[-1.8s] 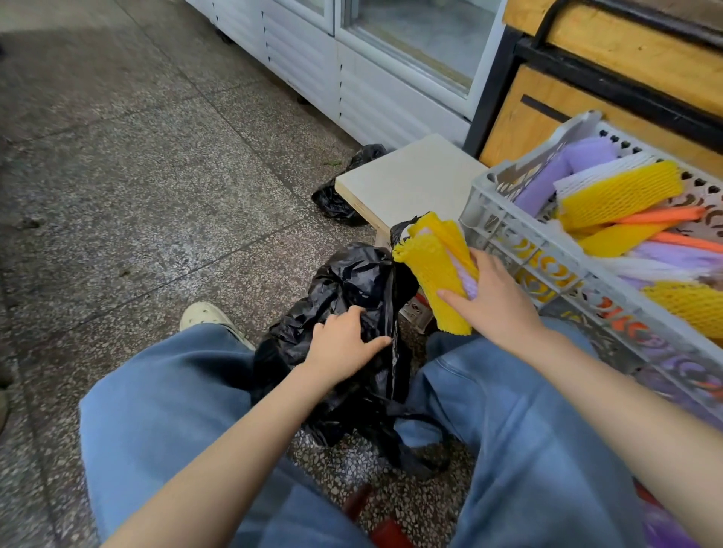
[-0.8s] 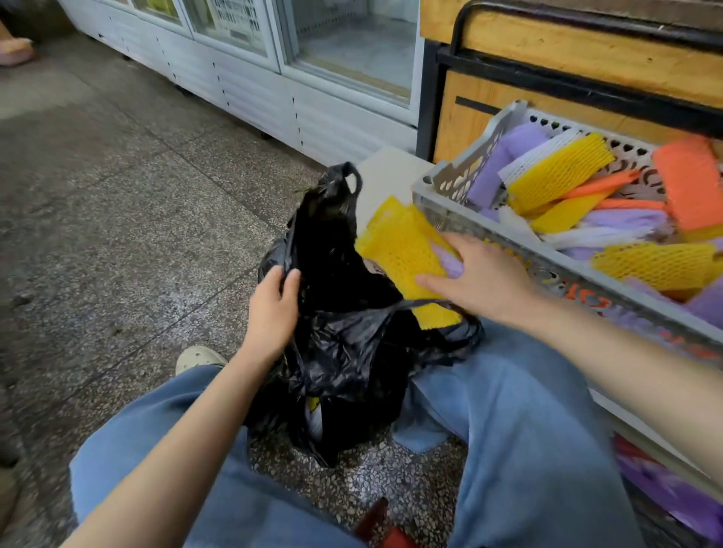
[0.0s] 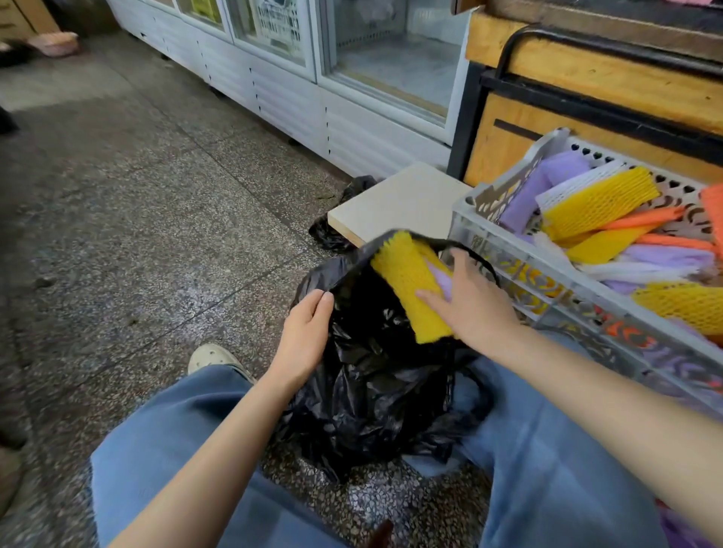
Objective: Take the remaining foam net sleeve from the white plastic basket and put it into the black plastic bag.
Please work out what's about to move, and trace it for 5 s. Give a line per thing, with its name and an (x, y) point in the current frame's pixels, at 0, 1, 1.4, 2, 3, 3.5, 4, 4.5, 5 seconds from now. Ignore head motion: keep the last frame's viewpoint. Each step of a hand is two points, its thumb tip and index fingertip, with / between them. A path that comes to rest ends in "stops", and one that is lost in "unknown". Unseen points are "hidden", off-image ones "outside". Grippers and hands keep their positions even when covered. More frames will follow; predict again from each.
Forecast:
black plastic bag: (373, 367) (360, 369) (385, 366) (409, 307) stops
bunch of yellow and purple foam sleeves: (416, 282) (424, 327) stops
bunch of white, yellow and purple foam sleeves: (604, 269) (604, 269) (604, 269) (604, 269) (641, 192) (662, 185) (644, 202) (646, 201) (673, 205)
left hand: (332, 293)/(329, 315) (297, 266)/(300, 288) (381, 256)/(378, 267) (580, 222)/(571, 213) (635, 190)/(613, 192) (690, 193)/(637, 199) (631, 198)/(616, 188) (629, 199)/(615, 181) (672, 219)/(654, 192)
right hand: (417, 289)/(445, 254) (421, 271)/(423, 259) (482, 270)/(494, 287) (637, 247)/(646, 216) outside (665, 230)/(663, 219) (624, 287)/(623, 267) outside/(722, 211) (684, 202)/(692, 185)

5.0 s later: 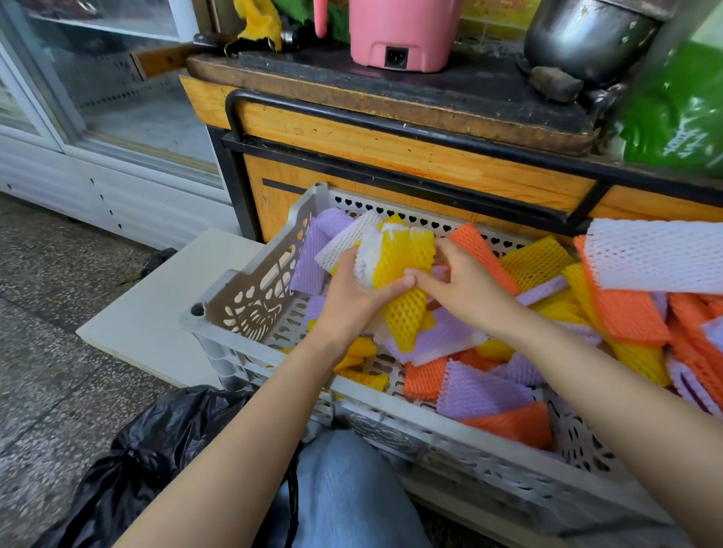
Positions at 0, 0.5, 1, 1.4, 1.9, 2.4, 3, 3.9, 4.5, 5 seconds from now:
black plastic bag: (158, 469) (158, 469) (158, 469) (158, 469) (158, 469) outside outside outside outside outside
bunch of white, yellow and purple foam sleeves: (395, 271) (378, 268) (349, 245) (349, 264) (99, 366) (203, 417) (190, 422) outside (123, 458) outside
left hand: (405, 281)/(384, 255) (388, 268)/(353, 250) (361, 245)/(324, 233) (337, 253)/(293, 247) (51, 417)/(121, 362) (222, 526)/(189, 477) (119, 528)/outside outside/(20, 543) outside outside
right hand: (407, 264)/(413, 240) (424, 359)/(425, 314) (458, 269)/(481, 274) (361, 275)/(401, 220) (114, 416)/(229, 272) (207, 432)/(268, 344) (190, 426)/(249, 331) outside/(59, 437) (119, 439)/(203, 398) outside/(100, 483)

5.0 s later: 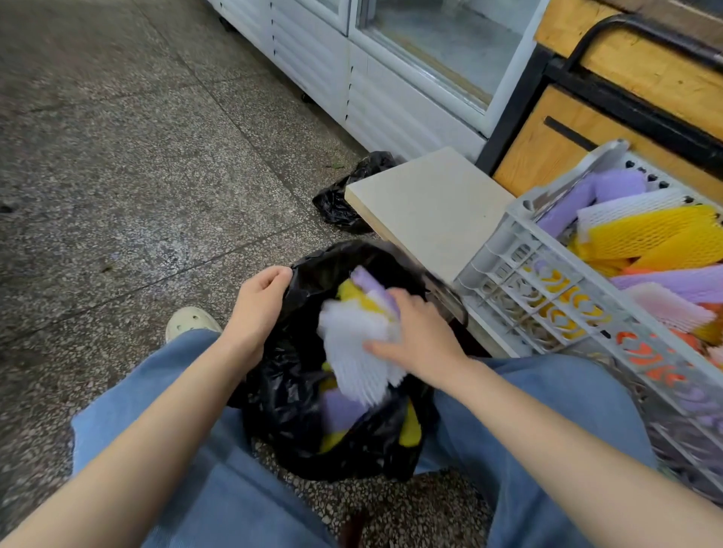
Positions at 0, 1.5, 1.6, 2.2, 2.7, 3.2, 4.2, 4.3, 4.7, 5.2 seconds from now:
black plastic bag: (345, 379) (390, 376) (379, 378) (386, 379) (382, 377) (362, 375) (387, 341) (383, 355) (383, 367) (360, 317)
bunch of white, yellow and purple foam sleeves: (361, 337) (420, 324) (420, 324) (420, 324) (400, 322) (408, 333) (428, 305) stops
left hand: (293, 276)/(295, 286) (337, 257)/(340, 269) (340, 266)/(337, 269) (412, 401)/(406, 392) (358, 354)/(351, 360) (306, 297)/(293, 315) (374, 237)/(386, 233) (357, 283)/(368, 278) (439, 285)/(422, 256) (649, 232)/(645, 214)
right hand: (367, 346)/(387, 296) (506, 213)/(510, 216) (507, 242)/(513, 247) (545, 298)/(546, 275) (393, 354)/(383, 304) (443, 329)/(439, 294) (602, 244)/(601, 268) (571, 290)/(574, 312) (598, 321)/(599, 309) (709, 310)/outside

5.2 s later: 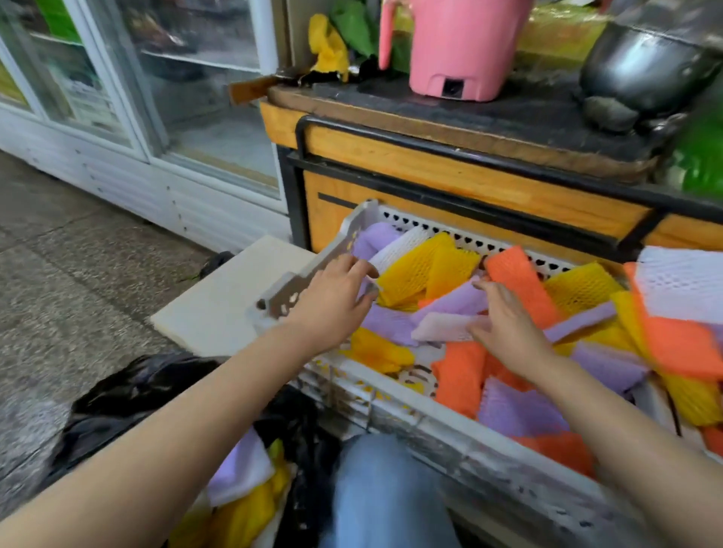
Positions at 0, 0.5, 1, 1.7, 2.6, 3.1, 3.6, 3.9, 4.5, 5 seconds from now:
black plastic bag: (209, 452) (209, 452) (209, 452) (209, 452) (209, 452) (209, 452) (209, 452) (209, 452) (251, 502) (230, 498)
bunch of yellow, white and lilac foam sleeves: (409, 266) (418, 262) (398, 236) (364, 259) (337, 244) (342, 246) (284, 223) (141, 289) (121, 354) (183, 382)
left hand: (377, 287)/(376, 270) (413, 279)/(395, 240) (398, 246)/(381, 234) (365, 258)/(346, 242) (346, 250)/(322, 253) (348, 248)/(326, 250) (263, 249)/(269, 221) (118, 360)/(121, 301) (152, 498)/(151, 478) outside
right hand: (473, 326)/(470, 284) (464, 314)/(460, 294) (475, 257)/(481, 246) (409, 274)/(405, 269) (370, 367)/(379, 322) (426, 294)/(437, 276) (270, 271)/(320, 205) (118, 323)/(221, 252) (121, 353)/(173, 301) (186, 375)/(220, 332)

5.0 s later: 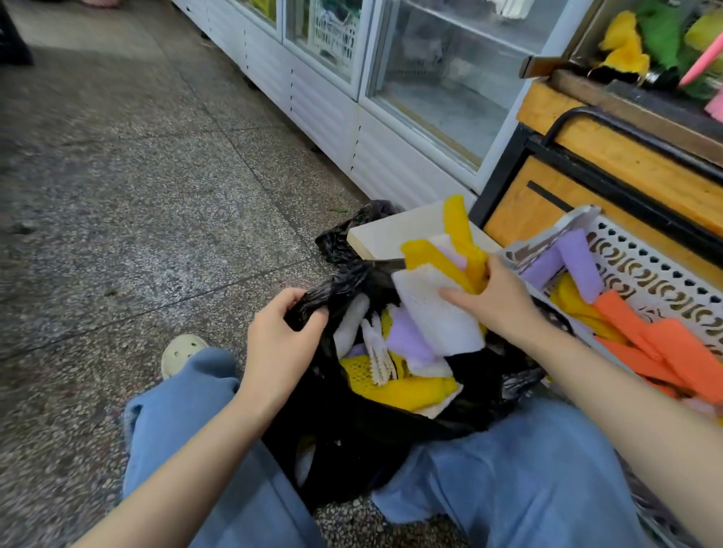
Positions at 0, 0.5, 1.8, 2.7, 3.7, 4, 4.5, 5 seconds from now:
black plastic bag: (378, 395) (372, 402) (362, 405) (378, 327) stops
bunch of yellow, white and lilac foam sleeves: (443, 288) (397, 278) (427, 293) stops
bunch of orange, purple and yellow foam sleeves: (624, 321) (624, 321) (624, 321) (631, 329) (650, 271) (619, 277) (597, 274) (630, 289)
left hand: (324, 306)/(324, 310) (336, 293)/(330, 275) (380, 271)/(369, 265) (589, 300)/(609, 278) (680, 254)/(656, 258) (643, 270)/(635, 255) (623, 267)/(607, 254) (663, 276)/(638, 272)
right hand: (443, 284)/(469, 264) (398, 299)/(431, 245) (429, 313)/(415, 297) (644, 377)/(673, 356) (678, 274)/(659, 258) (655, 343)/(668, 309) (663, 352)/(679, 353) (671, 268)/(654, 282)

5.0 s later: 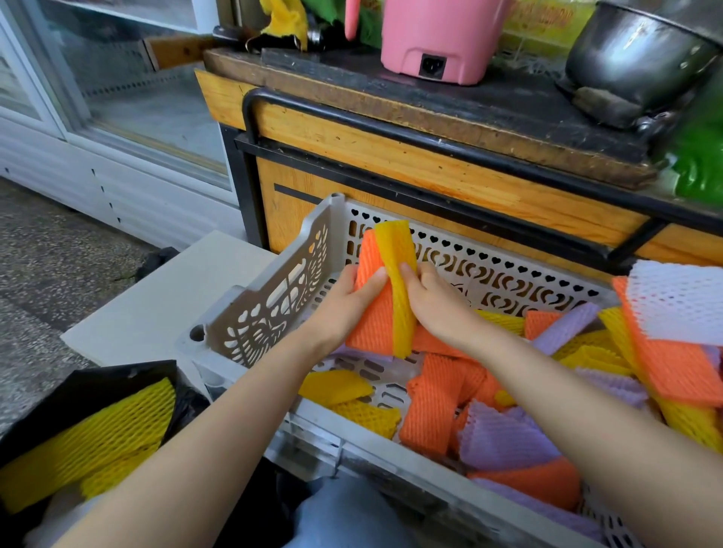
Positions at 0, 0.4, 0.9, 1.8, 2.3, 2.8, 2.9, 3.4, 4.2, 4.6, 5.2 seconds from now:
black plastic bag: (130, 469) (130, 469) (130, 469) (130, 469) (130, 469) (130, 469) outside outside outside outside outside
bunch of orange, purple and yellow foam sleeves: (382, 288) (359, 269) (349, 257) (325, 245) (46, 290) outside outside outside outside outside outside
left hand: (390, 272)/(380, 265) (369, 277)/(352, 255) (360, 266)/(344, 243) (338, 255)/(315, 229) (44, 284)/(129, 269) outside outside outside outside outside (164, 439)/(148, 415)
right hand: (397, 256)/(399, 270) (407, 289)/(400, 275) (413, 277)/(413, 267) (430, 275)/(439, 255) (101, 329)/(153, 231) outside/(49, 315) outside/(30, 336) outside/(63, 366) outside/(6, 514) outside (335, 336)/(326, 308)

